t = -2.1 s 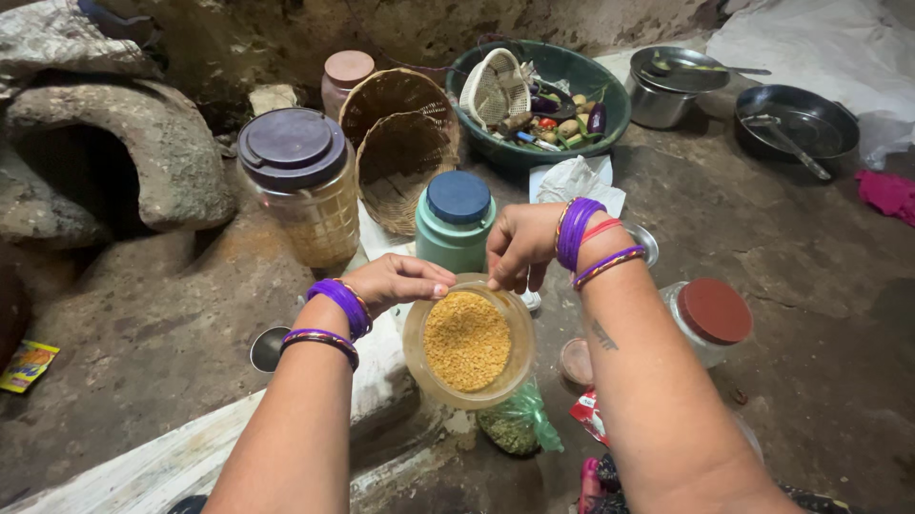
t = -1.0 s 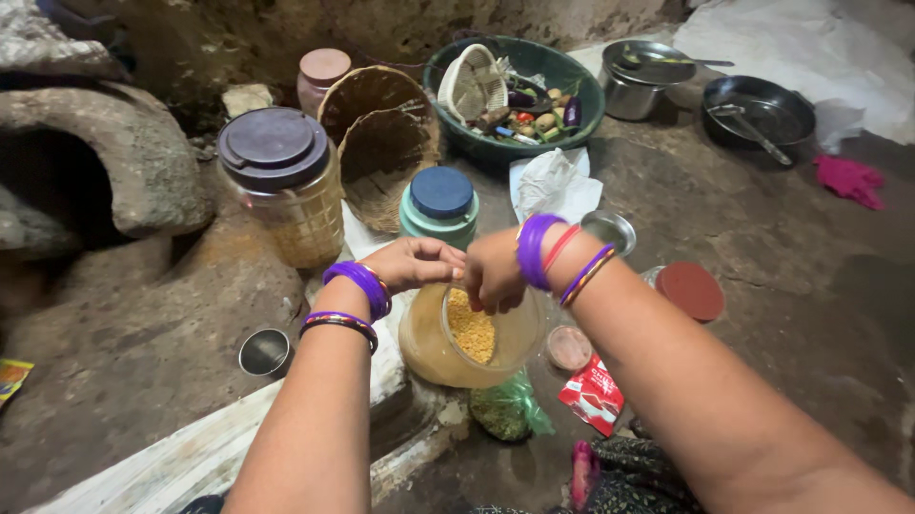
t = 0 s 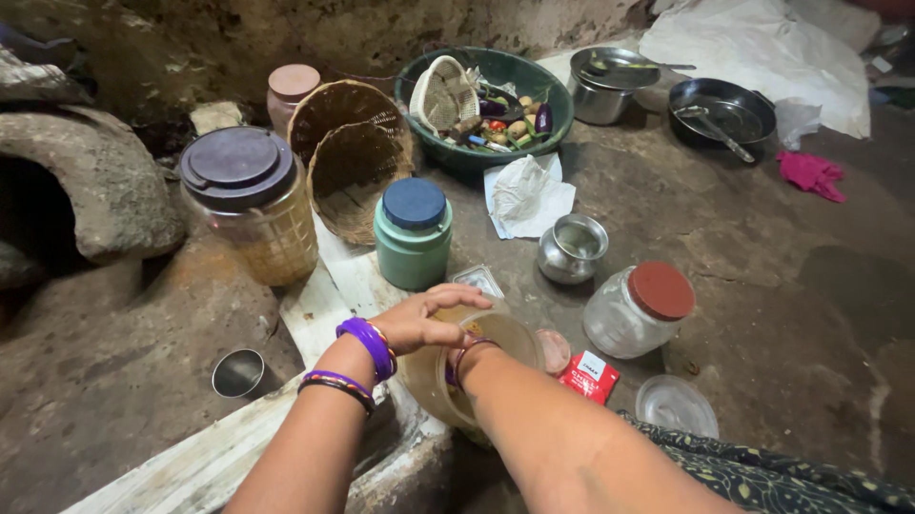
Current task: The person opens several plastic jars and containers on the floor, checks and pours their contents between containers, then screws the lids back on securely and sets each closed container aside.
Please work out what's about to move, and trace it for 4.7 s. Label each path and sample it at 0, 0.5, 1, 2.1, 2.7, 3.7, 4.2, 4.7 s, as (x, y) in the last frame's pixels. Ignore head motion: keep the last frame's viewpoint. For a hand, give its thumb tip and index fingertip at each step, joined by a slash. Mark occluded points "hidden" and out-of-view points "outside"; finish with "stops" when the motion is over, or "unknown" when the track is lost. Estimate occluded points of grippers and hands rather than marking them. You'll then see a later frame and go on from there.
large translucent jar of yellow lentils: (460, 368) (462, 372) (454, 370) (433, 346) (437, 341) (458, 364) (437, 343) (435, 340)
left hand: (465, 344)/(489, 310) (469, 349)/(493, 317) (449, 342)/(478, 313) (407, 309)/(433, 278) (422, 298)/(442, 273) (455, 330)/(480, 301) (414, 296)/(432, 277) (409, 293)/(427, 272)
right hand: (438, 355)/(430, 351) (437, 353)/(428, 350) (440, 352)/(429, 350) (449, 317)/(421, 328) (454, 335)/(419, 330) (460, 361)/(436, 351) (439, 339)/(420, 337) (447, 250)/(441, 228)

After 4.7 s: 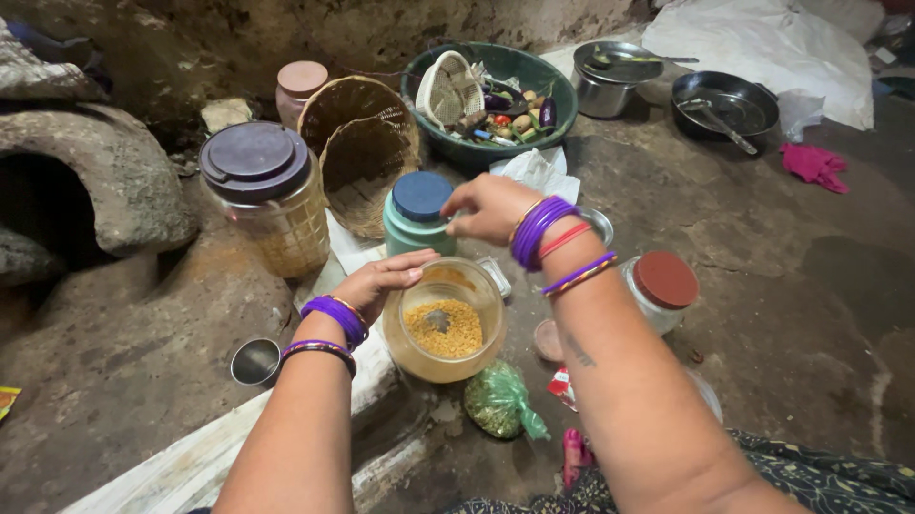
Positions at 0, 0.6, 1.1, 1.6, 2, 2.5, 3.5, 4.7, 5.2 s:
large translucent jar of yellow lentils: (443, 321) (445, 333) (447, 340) (449, 342) (448, 346) (446, 338) (440, 299) (439, 278) (439, 278)
left hand: (418, 275)/(435, 256) (417, 291)/(437, 270) (429, 297)/(448, 279) (429, 301)/(449, 282) (427, 305)/(447, 286) (425, 291)/(444, 276) (414, 246)/(417, 231) (445, 209)/(418, 180) (440, 211)/(419, 191)
right hand: (455, 233)/(449, 211) (445, 274)/(454, 252) (457, 305)/(444, 270) (460, 310)/(448, 274) (459, 313)/(448, 275) (453, 293)/(451, 271) (452, 242)/(449, 238) (524, 233)/(531, 230) (526, 328)/(537, 320)

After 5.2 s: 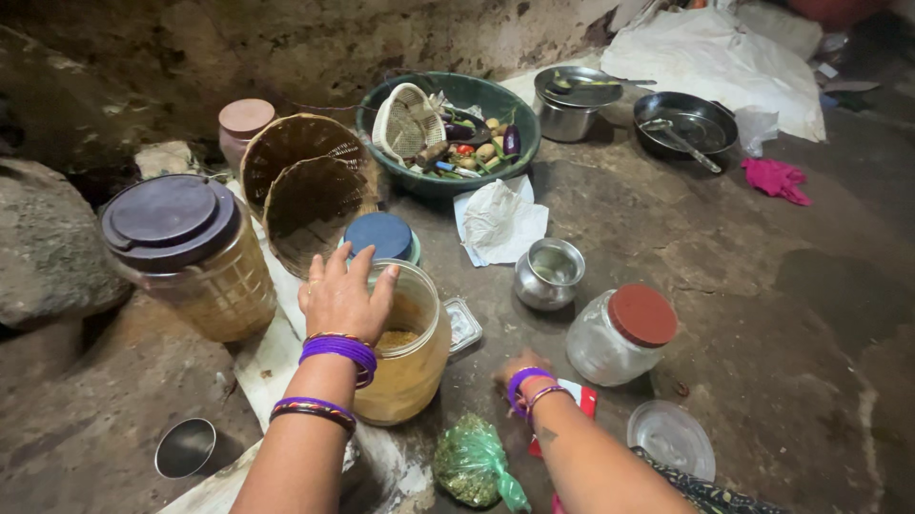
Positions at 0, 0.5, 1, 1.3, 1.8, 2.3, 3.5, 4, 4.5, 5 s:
translucent white lid with handle: (671, 443) (671, 443) (671, 443) (671, 443) (695, 449) hidden (521, 307) (397, 304) (379, 314) (376, 309)
left hand: (393, 271)/(370, 249) (392, 273)/(373, 253) (392, 276)/(374, 254) (392, 279)/(374, 256) (392, 278)/(374, 255) (393, 277)/(375, 256) (377, 276)/(369, 256) (341, 251)/(352, 239) (350, 292)/(343, 279) (346, 297)/(352, 283)
right hand: (504, 378)/(516, 366) (557, 355)/(560, 350) (599, 402)/(609, 401) (578, 397)/(593, 390) (610, 415)/(636, 417) (570, 392)/(581, 388) (545, 302)/(549, 270) (457, 286)/(438, 265) (438, 287)/(430, 278) (432, 279)/(410, 286)

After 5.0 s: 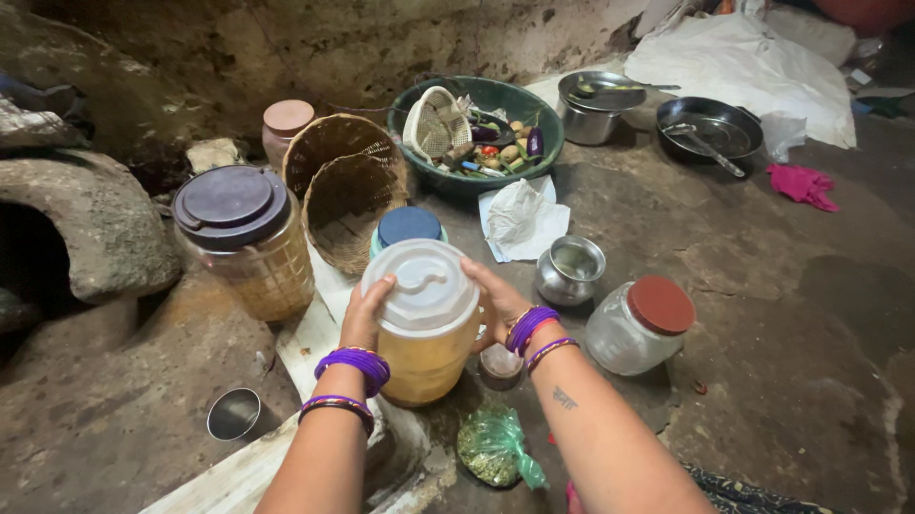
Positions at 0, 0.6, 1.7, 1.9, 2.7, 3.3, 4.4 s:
large translucent jar of yellow lentils: (422, 331) (432, 293) outside (61, 396) (85, 420) stops
translucent white lid with handle: (419, 284) (436, 231) outside (5, 364) (29, 396) stops
clear grid-patterned plastic jar: (254, 263) (254, 263) (254, 263) (254, 263) (254, 263) (265, 279) (268, 278)
left hand: (386, 278)/(389, 268) (406, 223)/(393, 223) outside outside outside (210, 206)/(183, 206) (227, 213)/(191, 208)
right hand: (467, 261)/(443, 271) (485, 201)/(457, 223) outside/(6, 257) (64, 314)/(93, 311) (227, 211)/(242, 175) (233, 255)/(250, 174) (236, 252)/(249, 173)

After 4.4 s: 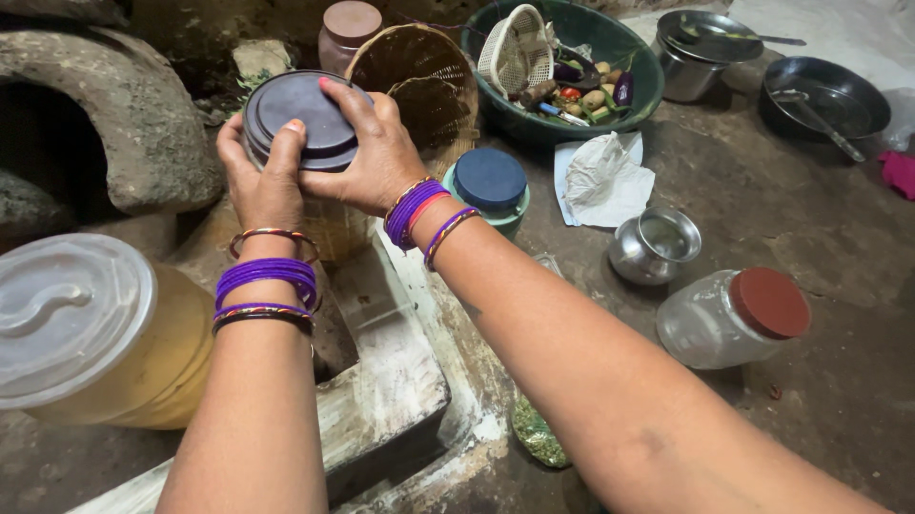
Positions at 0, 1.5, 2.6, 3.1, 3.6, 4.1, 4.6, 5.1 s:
clear grid-patterned plastic jar: (326, 214) (368, 233) (470, 304) (477, 309) (476, 310) (471, 313) stops
dark purple screw lid: (305, 119) (368, 141) (475, 244) (475, 244) (477, 246) (470, 262) (475, 266) (474, 268)
left hand: (292, 128)/(245, 116) (334, 148)/(305, 128) (462, 236)/(427, 248) (468, 242)/(432, 224) (451, 221)/(433, 226) (428, 228)/(412, 245) (418, 239)/(437, 240) (415, 245)/(442, 235)
right hand: (300, 180)/(325, 78) (349, 210)/(391, 106) (481, 304)/(486, 206) (461, 290)/(468, 205) (456, 283)/(470, 204) (459, 302)/(442, 223) (443, 302)/(477, 209) (453, 312)/(465, 220)

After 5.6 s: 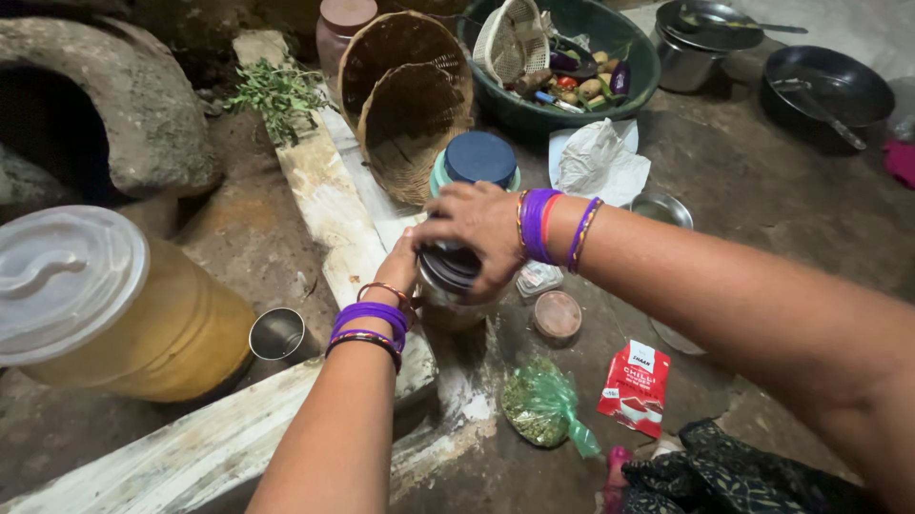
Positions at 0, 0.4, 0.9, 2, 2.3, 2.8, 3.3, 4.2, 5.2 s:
clear grid-patterned plastic jar: (455, 296) (456, 292) (453, 293) (454, 295) (454, 290) (461, 279) (462, 266) stops
dark purple screw lid: (457, 253) (462, 246) (468, 238) (463, 239) (463, 229) (480, 196) (556, 193) (527, 257) (527, 257)
right hand: (474, 295)/(411, 227) (487, 299)/(408, 229) (465, 287)/(416, 204) (462, 287)/(414, 212) (429, 270)/(436, 193) (475, 246)/(437, 160) (588, 159)/(548, 172) (510, 191)/(505, 185) (471, 230)/(476, 219)

